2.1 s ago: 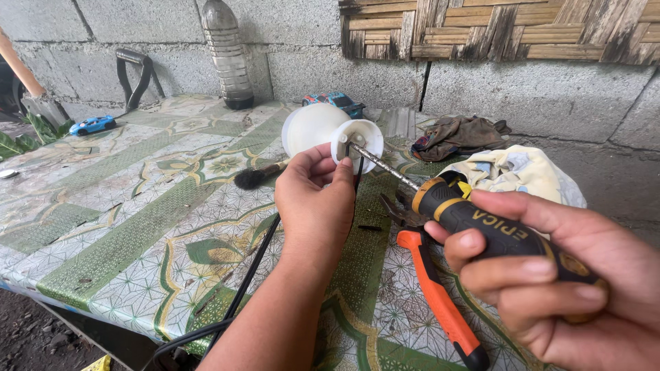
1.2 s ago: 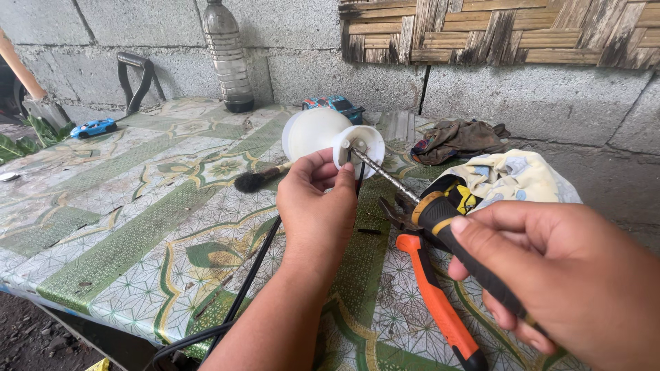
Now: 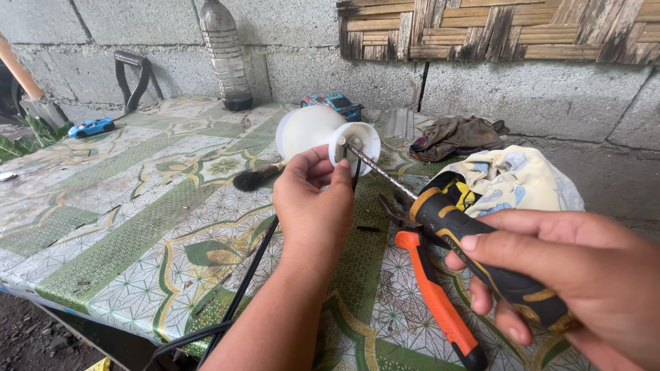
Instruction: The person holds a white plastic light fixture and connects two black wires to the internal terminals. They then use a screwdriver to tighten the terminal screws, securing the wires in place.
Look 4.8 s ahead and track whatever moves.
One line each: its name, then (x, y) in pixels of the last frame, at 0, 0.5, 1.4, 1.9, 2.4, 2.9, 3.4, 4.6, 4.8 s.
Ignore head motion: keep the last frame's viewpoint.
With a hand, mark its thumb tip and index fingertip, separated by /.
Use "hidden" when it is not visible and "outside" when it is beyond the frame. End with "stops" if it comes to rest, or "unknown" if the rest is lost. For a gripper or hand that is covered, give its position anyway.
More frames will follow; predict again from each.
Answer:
white light fixture with bulb: (327, 137) (329, 138) (326, 139) (322, 138) (324, 138) (326, 140) (341, 140) (326, 139) (325, 139)
black and yellow screwdriver: (459, 231) (460, 226) (471, 212) (446, 239) (449, 229) (450, 226) (447, 234) stops
right hand: (481, 242)/(467, 249) (459, 251)/(470, 224) (512, 190)/(467, 230) (463, 221)/(434, 253) (439, 244)/(450, 252) (465, 215)/(450, 264) (463, 226)/(454, 256) (452, 265)/(451, 228) (445, 264)/(447, 223)

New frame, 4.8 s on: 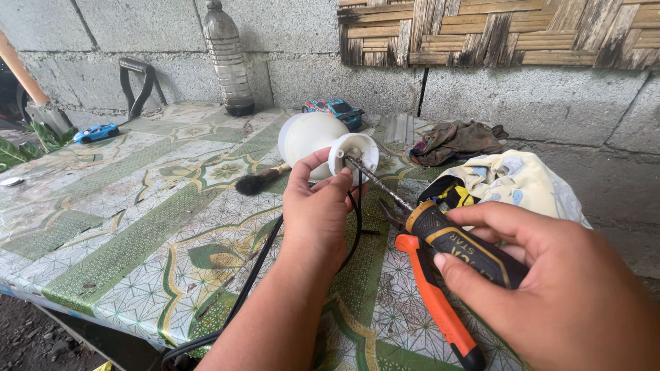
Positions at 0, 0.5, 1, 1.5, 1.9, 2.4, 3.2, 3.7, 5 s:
black and yellow screwdriver: (447, 237) (442, 237) (446, 233) (444, 238) (453, 243) (452, 239) (451, 235) (450, 235) (458, 229)
left hand: (348, 171)/(333, 153) (348, 171)/(332, 155) (348, 172)/(333, 156) (348, 176)/(337, 160) (345, 170)/(330, 155) (362, 183)/(330, 156) (359, 185)/(329, 156) stops
right hand: (445, 268)/(447, 228) (443, 264)/(443, 230) (452, 226)/(455, 256) (459, 226)/(442, 267) (454, 248)/(463, 261) (449, 252)/(452, 246) (448, 256)/(449, 242) (448, 259)/(449, 240) (477, 215)/(461, 256)

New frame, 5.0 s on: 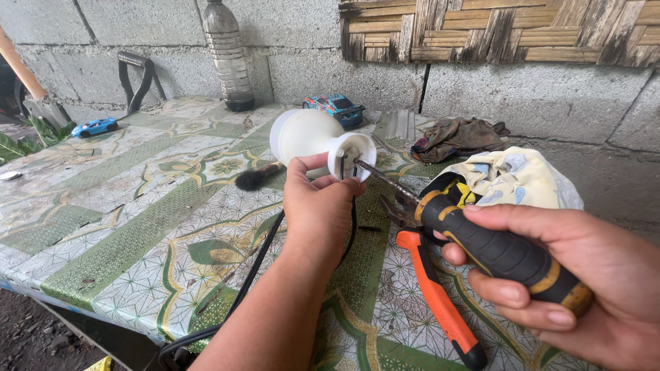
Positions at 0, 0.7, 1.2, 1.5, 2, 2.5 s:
black and yellow screwdriver: (461, 227) (455, 234) (446, 235) (441, 250) (442, 252) (441, 258)
left hand: (358, 186)/(330, 160) (330, 146)/(323, 145) (317, 144)/(331, 143) (328, 144)/(333, 152) (332, 151)/(333, 158) (330, 154)/(332, 159)
right hand: (481, 212)/(464, 254) (472, 225)/(464, 262) (468, 224)/(451, 268) (434, 264)/(443, 266) (446, 243)/(445, 286) (438, 260)/(436, 297)

